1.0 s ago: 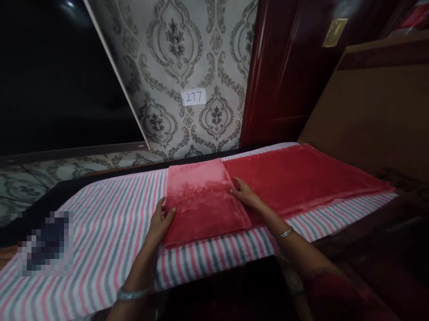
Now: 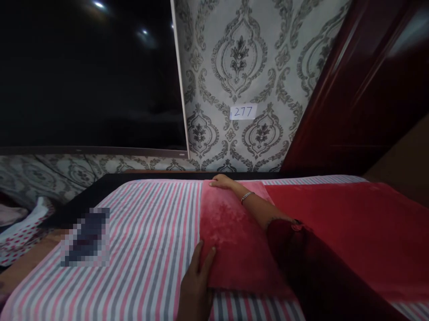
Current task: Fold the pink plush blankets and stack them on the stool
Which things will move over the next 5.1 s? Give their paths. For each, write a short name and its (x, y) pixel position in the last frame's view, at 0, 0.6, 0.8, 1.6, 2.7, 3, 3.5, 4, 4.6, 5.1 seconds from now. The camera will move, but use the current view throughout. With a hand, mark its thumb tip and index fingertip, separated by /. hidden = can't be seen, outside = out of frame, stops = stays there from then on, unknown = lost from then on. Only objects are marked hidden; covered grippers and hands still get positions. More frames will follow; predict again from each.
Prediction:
pink plush blanket: (308, 223) (303, 223) (304, 220) (316, 227) (321, 235) (320, 228) (316, 229) (306, 225) (320, 226) (321, 233)
left hand: (198, 281)/(212, 250) (196, 278)/(198, 251) (196, 278)/(206, 253) (200, 272)/(213, 247) (225, 210)/(225, 199) (231, 214)/(227, 198) (231, 215)/(227, 199) (223, 191)/(213, 182) (224, 201)/(218, 190) (233, 237)/(225, 214)
right hand: (209, 185)/(213, 186) (203, 184)/(202, 183) (215, 183)/(212, 181) (255, 204)/(255, 187) (245, 216)/(244, 198) (243, 218)/(246, 202) (237, 192)/(238, 184) (237, 193)/(239, 185) (239, 204)/(239, 192) (250, 239)/(247, 215)

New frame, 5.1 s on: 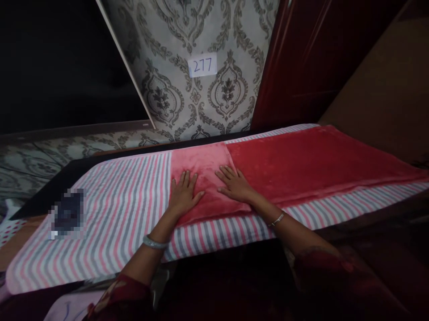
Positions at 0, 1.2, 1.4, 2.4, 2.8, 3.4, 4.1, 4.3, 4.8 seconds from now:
pink plush blanket: (268, 171) (270, 171) (270, 170) (248, 166) (246, 161) (228, 169) (201, 177) (205, 183) (224, 182)
left hand: (202, 190)/(196, 174) (187, 202)/(183, 187) (168, 206)/(166, 195) (183, 219)/(181, 190) (182, 214)/(175, 194) (180, 213)/(171, 192) (113, 229)/(106, 220) (107, 227)/(98, 219) (195, 217)/(189, 197)
right hand: (217, 189)/(214, 172) (227, 206)/(223, 190) (226, 201)/(221, 190) (189, 161)/(173, 148) (186, 160)/(183, 158) (186, 145)/(185, 142) (147, 162)/(146, 160) (153, 161)/(149, 152) (181, 161)/(181, 154)

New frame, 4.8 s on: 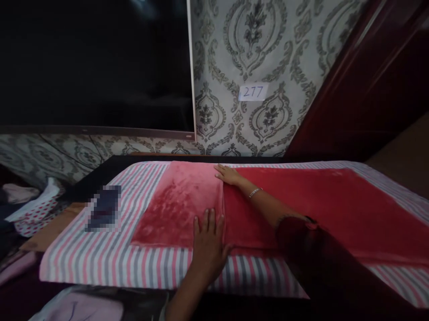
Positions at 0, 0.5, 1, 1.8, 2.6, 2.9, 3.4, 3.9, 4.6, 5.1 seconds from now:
pink plush blanket: (261, 207) (263, 207) (263, 205) (262, 204) (246, 196) (257, 196) (257, 194) (254, 190) stops
left hand: (227, 240)/(224, 216) (220, 230)/(219, 216) (220, 231)/(225, 222) (214, 217)/(213, 201) unknown
right hand: (214, 174)/(214, 166) (217, 173)/(220, 165) (218, 175)/(216, 165) (204, 176)/(208, 166) (369, 198)/(372, 191) (423, 217)/outside outside outside (340, 169)/(338, 163) (322, 168)/(319, 161)

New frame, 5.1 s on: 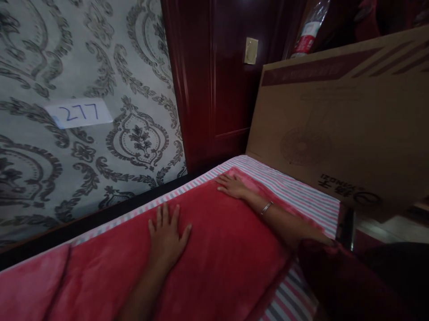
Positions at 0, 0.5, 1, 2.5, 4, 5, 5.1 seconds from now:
pink plush blanket: (151, 263) (150, 265) (151, 268) (141, 280) outside outside outside
left hand: (185, 225)/(177, 208) (185, 225)/(174, 210) (185, 224)/(175, 210) (216, 273)/(216, 242) unknown
right hand: (218, 185)/(216, 177) (224, 178)/(224, 170) (242, 177)/(243, 170) (294, 208)/(299, 213) outside outside outside

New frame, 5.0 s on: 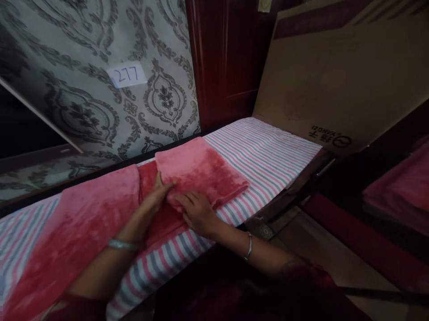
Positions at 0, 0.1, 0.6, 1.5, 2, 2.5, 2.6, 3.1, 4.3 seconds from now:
left hand: (176, 181)/(166, 169) (180, 192)/(171, 174) (175, 186)/(170, 171) (177, 192)/(172, 177) (181, 197)/(172, 180) (183, 202)/(170, 181) (183, 202)/(170, 182) (179, 198)/(163, 180) (229, 193)/(229, 198)
right hand: (179, 209)/(171, 200) (183, 213)/(179, 198) (241, 196)/(236, 187) (242, 185)/(241, 183) (244, 184)/(243, 182) (245, 186)/(243, 185) (244, 185)/(242, 183) (246, 183)/(244, 184) (245, 185)/(244, 186)

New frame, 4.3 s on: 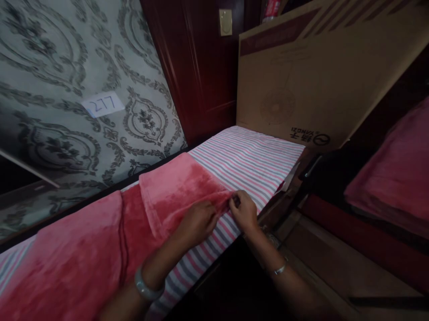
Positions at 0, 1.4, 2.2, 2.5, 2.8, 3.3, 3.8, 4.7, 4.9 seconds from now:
pink plush blanket: (136, 230) (143, 215) (137, 229) (135, 232) (136, 232) (134, 230) (130, 238) (125, 238) (129, 235)
left hand: (214, 211)/(216, 217) (187, 154)/(185, 157) (187, 226)/(191, 227) (183, 240)/(186, 239) (175, 248)/(182, 235) (164, 249)/(174, 238) (162, 237)/(169, 230) (159, 247)/(168, 232) (175, 236)/(171, 215)
right hand: (232, 199)/(232, 200) (237, 200)/(235, 202) (236, 202)/(236, 203) (236, 204)/(236, 204) (236, 204)/(236, 204) (236, 203)/(237, 202) (195, 244)/(186, 245) (198, 233)/(187, 228) (195, 228)/(187, 214)

